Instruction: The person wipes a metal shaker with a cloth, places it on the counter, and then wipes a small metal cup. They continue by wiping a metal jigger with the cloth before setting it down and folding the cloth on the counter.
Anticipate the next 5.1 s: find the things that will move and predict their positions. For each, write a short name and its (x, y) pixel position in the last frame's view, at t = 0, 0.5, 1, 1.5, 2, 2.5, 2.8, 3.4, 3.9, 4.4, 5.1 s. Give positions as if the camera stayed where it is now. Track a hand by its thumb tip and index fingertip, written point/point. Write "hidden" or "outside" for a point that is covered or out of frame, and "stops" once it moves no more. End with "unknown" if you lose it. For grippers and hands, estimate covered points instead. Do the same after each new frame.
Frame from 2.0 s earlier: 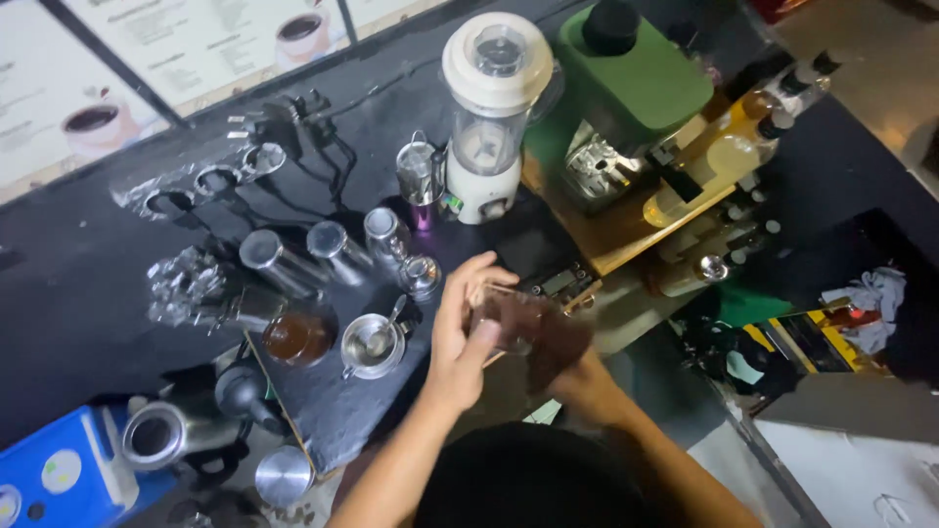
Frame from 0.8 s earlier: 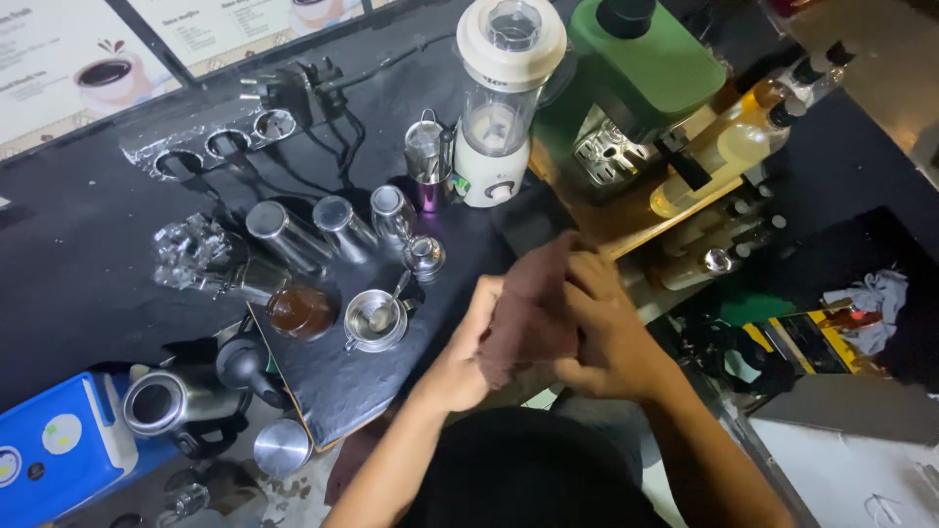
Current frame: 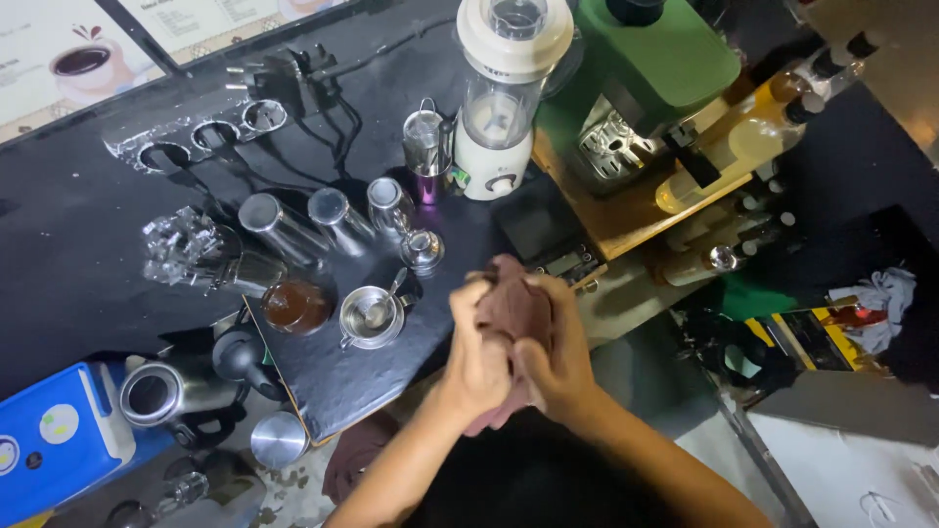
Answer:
maroon wiping cloth: (512, 323) (525, 309) (506, 313) (500, 314) (489, 299) (492, 279) (492, 279) (492, 279) (492, 279) (492, 279) (511, 310)
small clear measuring cup: hidden (492, 297) (494, 272) (479, 234) (448, 219) (444, 210) stops
clear double-ended jigger: hidden hidden hidden hidden hidden hidden hidden hidden (563, 315) (530, 303) (488, 265)
left hand: (518, 330)/(512, 294) (447, 267)/(500, 279) (467, 273)/(486, 260) (464, 268)/(477, 254) (496, 300)/(489, 278) (549, 359)/(549, 344) (557, 322)/(552, 317) (569, 300)/(567, 295) (568, 314)/(562, 307) (533, 312)/(538, 304) (479, 277)/(497, 254)
right hand: (521, 340)/(533, 283) (521, 292)/(523, 276) (515, 284)/(525, 245) (478, 254)/(491, 220) (444, 238)/(457, 206) (569, 309)/(573, 300) (588, 298)/(602, 279) (579, 296)/(584, 277) (579, 314)/(596, 297) (541, 316)/(545, 291) (526, 301)/(519, 285)

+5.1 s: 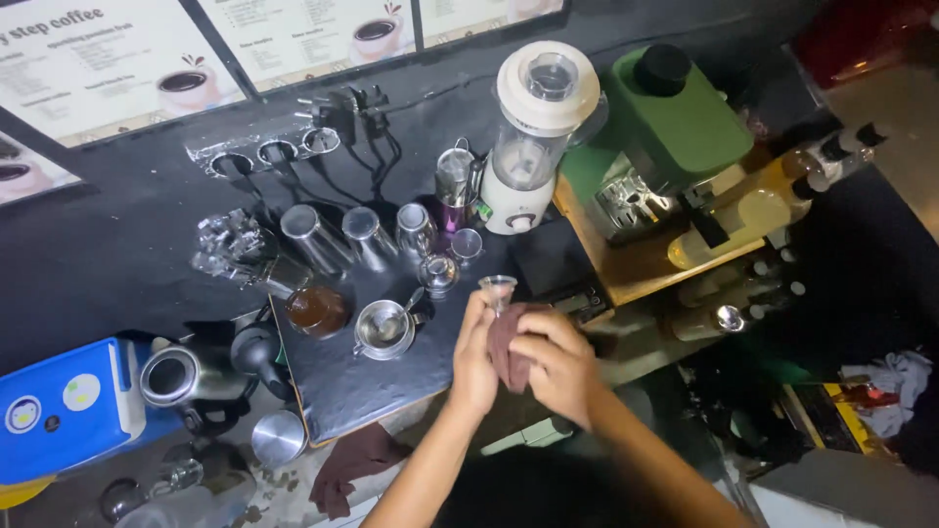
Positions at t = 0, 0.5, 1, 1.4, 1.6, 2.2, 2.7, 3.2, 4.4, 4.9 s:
maroon wiping cloth: (512, 345) (503, 349) (512, 318) (547, 335) (526, 322) (530, 326) (567, 317) (528, 357) (536, 342) (573, 325)
clear double-ended jigger: (497, 299) (490, 299) (485, 321) (480, 339) (478, 349) (505, 347) (530, 346) (462, 308) (483, 329) (488, 319)
left hand: (487, 309)/(507, 291) (477, 305)/(503, 287) (496, 338)/(497, 310) (509, 338)/(512, 309) (492, 327)/(507, 317) (505, 332)/(513, 324) (527, 367)/(521, 335) (479, 306)/(458, 294) (492, 321)/(478, 319) (469, 303)/(466, 308)
right hand: (527, 339)/(522, 323) (522, 345)/(510, 328) (518, 375)/(503, 324) (539, 350)/(537, 347) (546, 342)/(528, 325) (523, 328)/(530, 295) (575, 301)/(571, 290) (537, 349)/(543, 328) (576, 288)/(569, 278) (603, 311)/(619, 307)

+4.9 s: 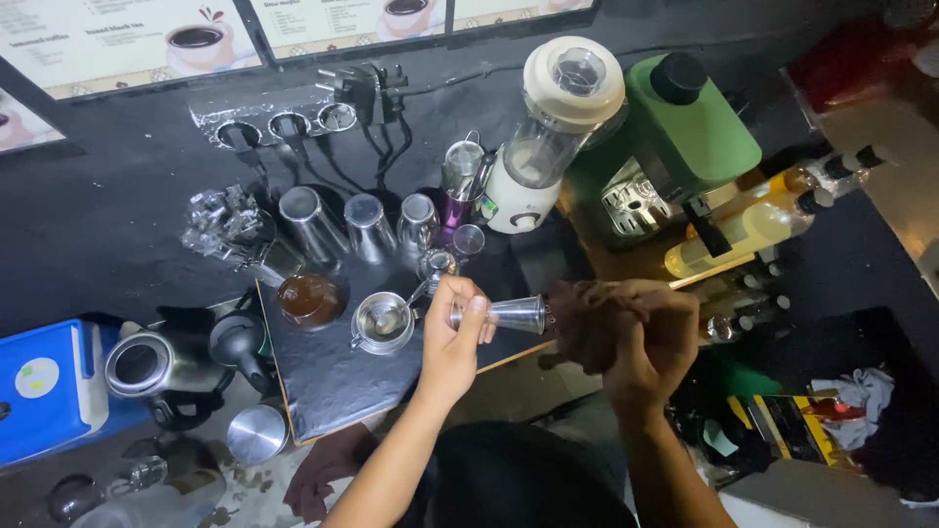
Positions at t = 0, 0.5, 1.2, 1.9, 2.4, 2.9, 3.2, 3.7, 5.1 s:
maroon wiping cloth: (590, 323) (510, 351) (520, 367) (502, 348) (539, 324) (546, 309) (525, 292) (496, 345) (502, 337)
clear double-ended jigger: (500, 315) (502, 324) (510, 332) (479, 311) (493, 312) (502, 283) (516, 338) (487, 298) (474, 267)
left hand: (481, 298)/(478, 304) (488, 308)/(479, 310) (497, 316)/(481, 317) (436, 268)/(465, 275) (480, 245)/(485, 277) (451, 263)/(513, 268) (487, 295)/(544, 306) (488, 305)/(485, 284) (503, 327)/(496, 295)
right hand: (624, 309)/(640, 305) (532, 346)/(523, 325) (553, 367)/(531, 338) (506, 361)/(480, 312) (503, 354)/(484, 318) (530, 337)/(529, 314) (517, 300)/(515, 282) (499, 300)/(495, 280) (578, 345)/(600, 333)

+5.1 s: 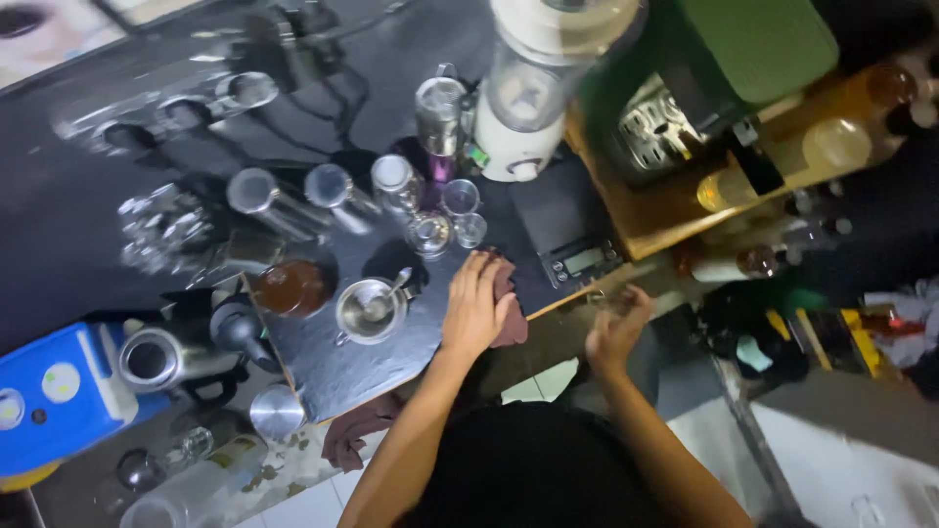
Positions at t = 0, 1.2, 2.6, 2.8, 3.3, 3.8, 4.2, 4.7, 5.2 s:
maroon wiping cloth: (506, 305) (530, 308) (496, 352) (517, 345) (534, 387) (493, 332) (494, 371) (483, 354) (481, 364)
steel jigger: (597, 301) (593, 351) (575, 390) (556, 380) (612, 303) (569, 369) (541, 361) (541, 349) (534, 362)
left hand: (507, 292)/(496, 258) (512, 324)/(530, 310) (446, 323)/(478, 318) (423, 296)/(463, 302) (529, 375)/(545, 375) (523, 382)/(514, 326) (530, 384)/(542, 358) (517, 358)/(527, 351) (522, 369)/(522, 359)
right hand: (595, 298)/(619, 284) (587, 357)/(589, 330) (566, 432)/(560, 391) (552, 418)/(559, 372) (597, 333)/(586, 298) (562, 352)/(545, 358) (548, 359)/(544, 352) (554, 370)/(555, 339) (555, 391)/(557, 354)

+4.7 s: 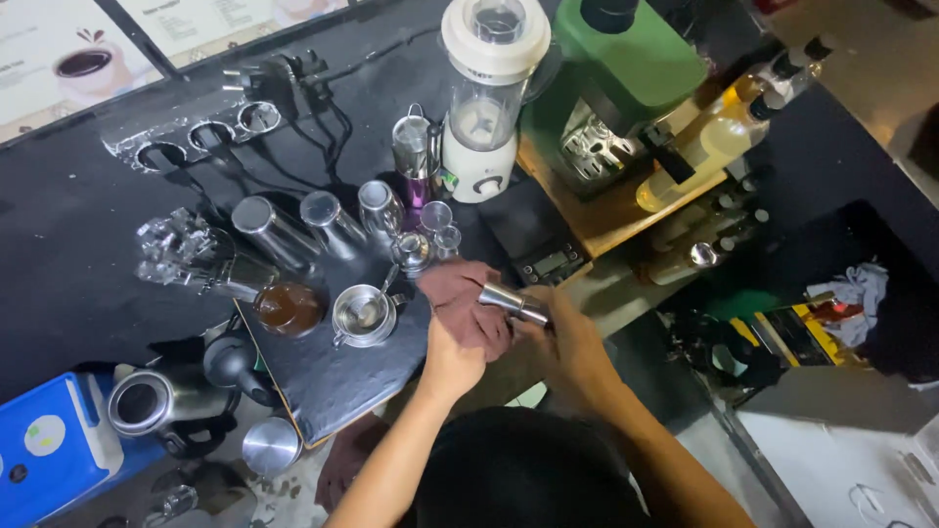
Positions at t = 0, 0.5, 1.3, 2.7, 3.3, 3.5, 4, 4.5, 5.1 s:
maroon wiping cloth: (465, 304) (465, 312) (488, 313) (483, 303) (492, 288) (489, 291) (493, 257) (504, 330) (514, 309)
steel jigger: (514, 304) (509, 312) (527, 319) (508, 305) (516, 314) (491, 329) (490, 292) (472, 310) (494, 326)
left hand: (493, 304)/(500, 295) (498, 311)/(496, 302) (499, 320)/(499, 291) (485, 309)/(497, 293) (488, 298)/(479, 278) (455, 276)/(473, 276) (461, 280)/(491, 268) (468, 288)/(480, 278) (469, 281)/(515, 267)
right hand: (528, 321)/(525, 297) (531, 336)/(525, 299) (524, 330)/(526, 330) (507, 327)/(510, 299) (506, 307)/(514, 292) (484, 336)/(489, 305) (495, 316)/(505, 295) (503, 341)/(519, 304) (507, 348)/(508, 325)

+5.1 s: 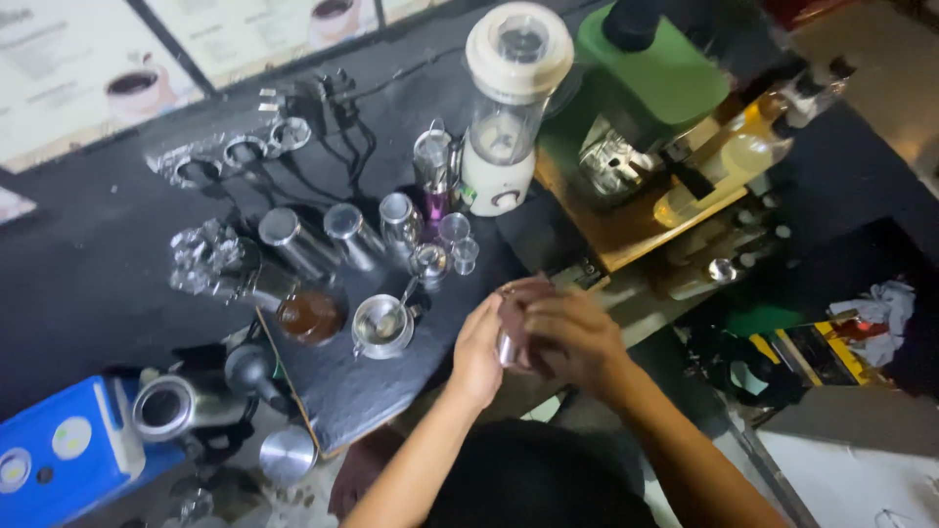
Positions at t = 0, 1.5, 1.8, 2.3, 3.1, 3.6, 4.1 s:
maroon wiping cloth: (528, 318) (500, 309) (500, 302) (489, 305) (509, 304) (499, 315) (501, 308)
steel jigger: (508, 334) (494, 312) (489, 302) (483, 295) (475, 286) (494, 286) (486, 249)
left hand: (484, 290)/(530, 277) (481, 291)/(499, 270) (475, 292)/(489, 262) (475, 302)/(483, 276) (479, 296)/(470, 271) (495, 295)/(488, 273) (495, 299)/(485, 275)
right hand: (520, 357)/(522, 334) (507, 341)/(500, 324) (502, 326)/(500, 314) (504, 341)/(493, 329) (504, 302)/(510, 282) (499, 304)/(503, 280) (488, 260)/(495, 243)

